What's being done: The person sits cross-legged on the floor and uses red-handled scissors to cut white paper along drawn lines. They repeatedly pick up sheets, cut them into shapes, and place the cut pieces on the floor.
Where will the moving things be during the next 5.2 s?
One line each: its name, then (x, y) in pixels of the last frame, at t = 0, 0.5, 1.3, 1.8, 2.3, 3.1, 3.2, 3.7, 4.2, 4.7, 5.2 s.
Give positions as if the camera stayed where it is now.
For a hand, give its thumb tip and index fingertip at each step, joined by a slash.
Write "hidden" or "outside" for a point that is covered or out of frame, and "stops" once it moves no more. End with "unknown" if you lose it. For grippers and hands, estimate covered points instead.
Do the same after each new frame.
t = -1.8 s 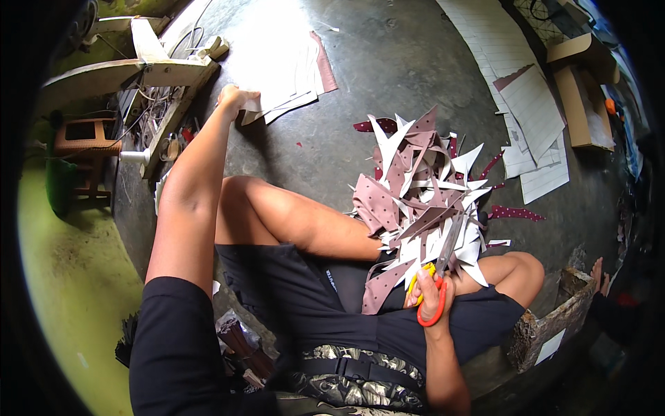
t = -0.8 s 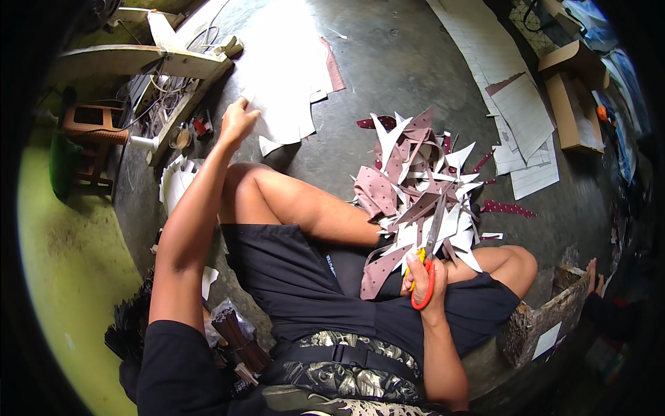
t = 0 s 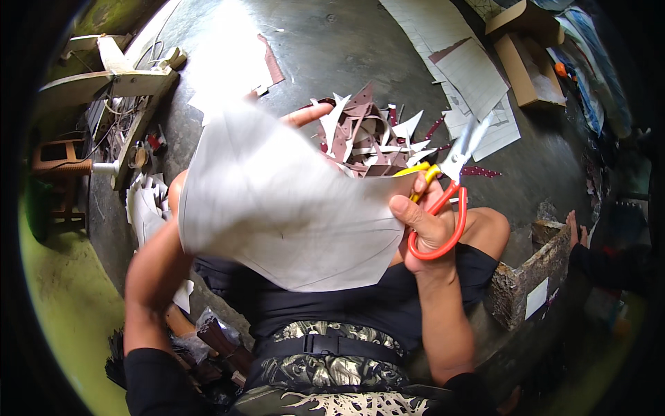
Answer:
red and yellow handled scissors: (445, 182) (445, 234) (369, 267) (368, 266) (370, 279) (364, 280) (364, 278) (367, 276) (364, 276) (364, 268) (367, 266)
white sheet with drawn pattern lines: (291, 203) (339, 181) (318, 154) (319, 155) (320, 156) (307, 153) (315, 160) (323, 170) (319, 169) (328, 184) (334, 189)
left hand: (285, 170)/(330, 149) (327, 209)/(329, 179) (303, 175)/(297, 136) (306, 181)/(299, 141) (308, 190)/(301, 146) (304, 195)/(299, 157) (306, 201)/(303, 161) (309, 210)/(308, 165) (309, 213)/(305, 170) (317, 232)/(321, 185) (321, 245)/(329, 203)
right hand: (395, 202)/(415, 188) (399, 220)/(418, 224) (349, 274)/(361, 282) (349, 274)/(360, 281) (348, 286)/(368, 299) (349, 291)/(348, 301) (349, 290)/(345, 299) (345, 289)/(342, 287) (346, 292)/(355, 304) (344, 284)/(342, 282) (347, 285)/(346, 280)

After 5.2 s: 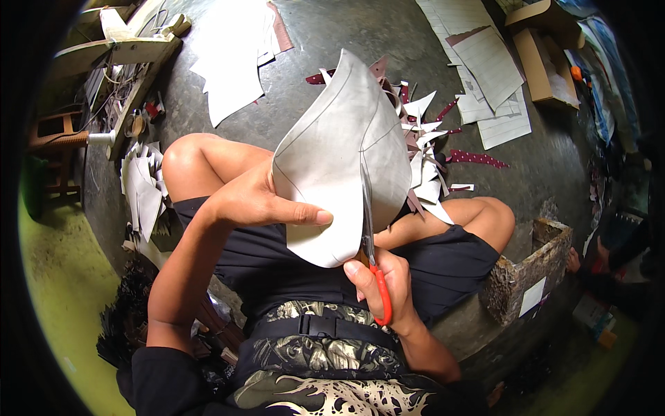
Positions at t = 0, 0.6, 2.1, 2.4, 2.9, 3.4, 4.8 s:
red and yellow handled scissors: (370, 248) (371, 258) (382, 290) (383, 293) (379, 294) (381, 299) (363, 246)
white sheet with drawn pattern lines: (341, 161) (336, 172) (344, 185) (341, 195) (340, 195) (342, 200) (333, 219)
left hand: (323, 221)/(334, 177) (296, 215)/(334, 157) (343, 213)/(354, 176) (342, 187)/(347, 154) (342, 189)/(349, 155) (342, 203)/(348, 156) (344, 191)/(353, 141)
right hand: (348, 266)/(346, 261) (349, 271)/(350, 271) (350, 284)/(346, 279) (347, 279)/(351, 268) (342, 280)/(341, 256) (345, 277)/(341, 255) (335, 264)/(338, 265)

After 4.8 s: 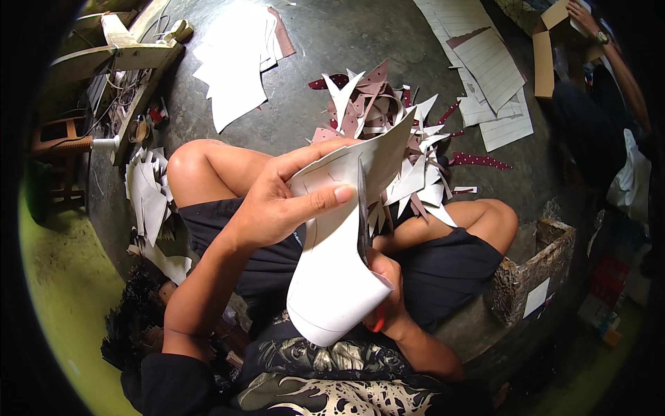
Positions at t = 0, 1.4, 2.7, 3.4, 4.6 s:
red and yellow handled scissors: (367, 250) (341, 204) (383, 254) (382, 257) (394, 283)
white sheet with drawn pattern lines: (338, 224) (293, 192) (301, 163) (322, 166) (363, 175)
curved white pattern piece: hidden (356, 151) (353, 128) (353, 128) hidden
left hand: (348, 196)/(356, 147) (315, 156)/(319, 120) (340, 186)/(342, 159) (359, 189)/(358, 163) (374, 222)/(382, 183)
right hand: (340, 268)/(342, 269) (323, 202)/(325, 232) (362, 261)/(374, 270) (363, 266)/(371, 276) (372, 291)/(390, 304)

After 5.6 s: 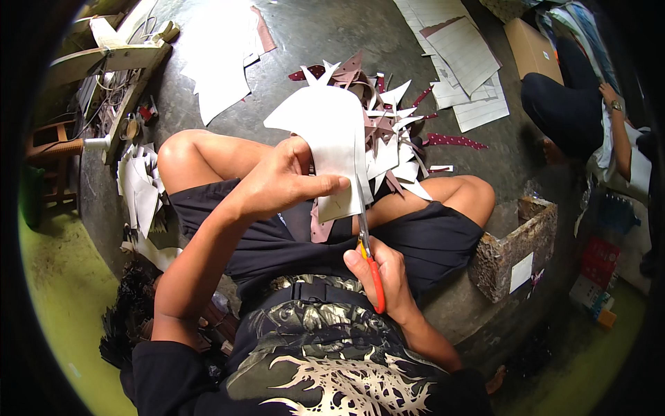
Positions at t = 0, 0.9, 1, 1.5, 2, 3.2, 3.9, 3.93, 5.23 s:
red and yellow handled scissors: (366, 248) (369, 248) (370, 248) (376, 248) (377, 247) (372, 235) (376, 236) (376, 236) (376, 243)
white sheet with drawn pattern lines: (330, 140) (337, 150) (330, 139) (335, 154) (334, 157) (342, 144) (349, 158) (349, 158) (348, 167)
left hand: (344, 185)/(345, 168) (349, 178)/(355, 157) (351, 179)/(356, 157) (361, 195)/(364, 172) (361, 175)/(356, 145) (359, 173)/(358, 159) (363, 184)/(361, 166) (364, 184)/(363, 168) (361, 197)/(360, 176)
right hand: (346, 254)/(361, 263) (347, 252)/(357, 262) (347, 250)/(356, 252) (351, 251)/(354, 244) (359, 242)/(356, 228) (356, 244)/(364, 255) (357, 243)/(365, 258) (356, 243)/(365, 257) (356, 248)/(367, 270)

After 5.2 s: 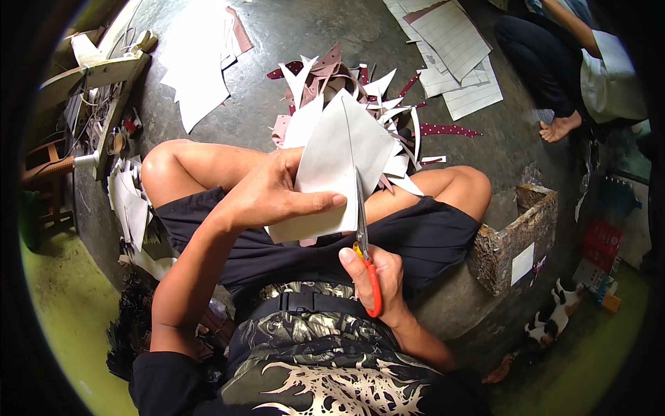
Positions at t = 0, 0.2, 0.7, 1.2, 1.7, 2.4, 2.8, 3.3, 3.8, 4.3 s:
red and yellow handled scissors: (364, 246) (362, 244) (368, 239) (381, 231) (392, 226) (406, 210) (406, 209) (400, 211) (388, 210) (383, 192)
white sheet with drawn pattern lines: (332, 166) (332, 171) (340, 186) (351, 206) (361, 213) (199, 173) (131, 206) stops
curved white pattern piece: (301, 125) (301, 125) (301, 125) (301, 125) (301, 125) (301, 125) (301, 125) (301, 161) (269, 142) (273, 127)
left hand: (342, 201)/(342, 177) (339, 162)/(336, 127) (350, 177)/(346, 122) (371, 191)/(376, 140) (381, 201)/(394, 159) (180, 161)/(174, 121) (107, 175)/(93, 176) (302, 135)/(325, 134) (280, 154)/(287, 138) (301, 166)/(302, 130)
right hand: (342, 253)/(357, 274) (341, 251)/(354, 270) (345, 244)/(346, 252) (364, 238)/(357, 237) (381, 228)/(370, 241) (395, 207)/(389, 227) (398, 206)/(392, 226) (384, 211)/(381, 229) (356, 217)/(354, 213) (356, 199)/(352, 212)

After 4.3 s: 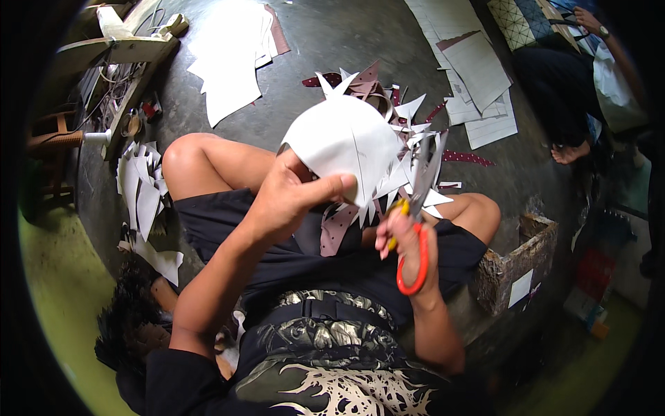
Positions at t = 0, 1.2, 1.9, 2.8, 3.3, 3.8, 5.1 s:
red and yellow handled scissors: (415, 213) (373, 241) (377, 238) (380, 234) (381, 246) (372, 251) (379, 255)
curved white pattern piece: (341, 144) (349, 159) (350, 168) (345, 183) (336, 160) (339, 163) (354, 184)
left hand: (349, 182)/(348, 146) (359, 202)/(360, 166) (361, 195)/(363, 176) (363, 196)/(364, 177) (352, 185)/(350, 166) (350, 199)/(352, 169) (364, 205)/(366, 183)
right hand: (391, 218)/(383, 229) (353, 250)/(366, 264) (355, 246)/(357, 247) (365, 241)/(362, 244) (362, 254)/(374, 265) (354, 261)/(373, 274) (358, 258)/(368, 274)

